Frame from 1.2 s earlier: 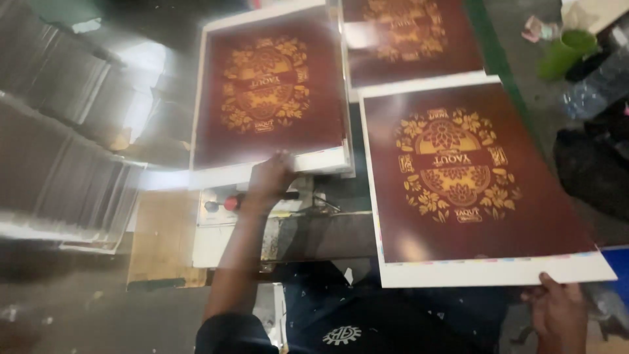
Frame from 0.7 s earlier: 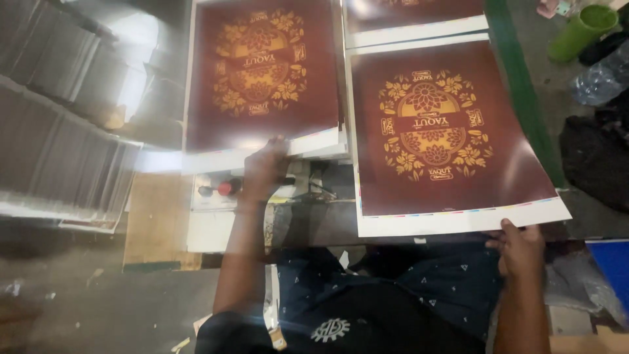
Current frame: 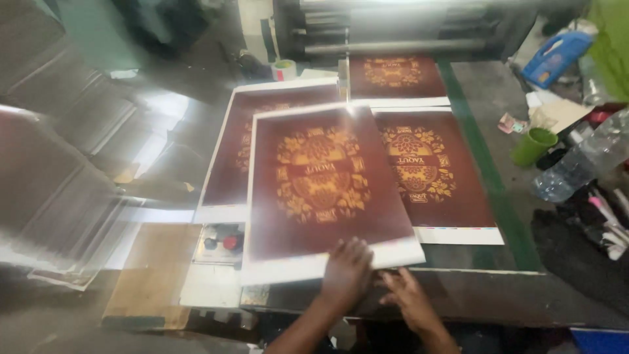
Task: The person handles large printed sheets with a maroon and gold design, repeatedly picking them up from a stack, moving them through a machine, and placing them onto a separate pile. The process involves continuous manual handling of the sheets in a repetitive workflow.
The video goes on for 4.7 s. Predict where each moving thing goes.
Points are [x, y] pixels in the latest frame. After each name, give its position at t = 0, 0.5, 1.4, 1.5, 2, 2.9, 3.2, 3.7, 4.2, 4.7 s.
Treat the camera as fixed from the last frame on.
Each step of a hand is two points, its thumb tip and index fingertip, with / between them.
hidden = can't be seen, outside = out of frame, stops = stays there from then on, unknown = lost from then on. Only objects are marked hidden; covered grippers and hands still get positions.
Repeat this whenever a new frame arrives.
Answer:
maroon and gold printed sheet: [320, 175] [350, 208] [421, 186] [406, 172] [413, 108] stops
maroon and gold printed sheet: [239, 143] [239, 143] [288, 131] [291, 137] [285, 147] [379, 178] [419, 198] [423, 224] [411, 196] [413, 162]
maroon and gold printed sheet: hidden hidden hidden hidden hidden [272, 138] [281, 143] [269, 142] [270, 140] [306, 154]
left hand: [370, 268]/[370, 251] [303, 229]/[302, 221] [291, 223]/[288, 206] [285, 222]/[287, 209] [277, 207]/[280, 199] [308, 219]/[309, 210] [292, 222]/[290, 201] [282, 211]/[282, 204] [281, 209]/[281, 202] [339, 232]/[342, 218]
right hand: [390, 276]/[385, 267] [465, 311]/[461, 296] [505, 335]/[508, 331] [493, 335]/[497, 324] [485, 281]/[486, 270] [454, 277]/[456, 269] [509, 314]/[511, 299] [511, 340]/[512, 331] [477, 290]/[479, 278] [425, 284]/[422, 273]

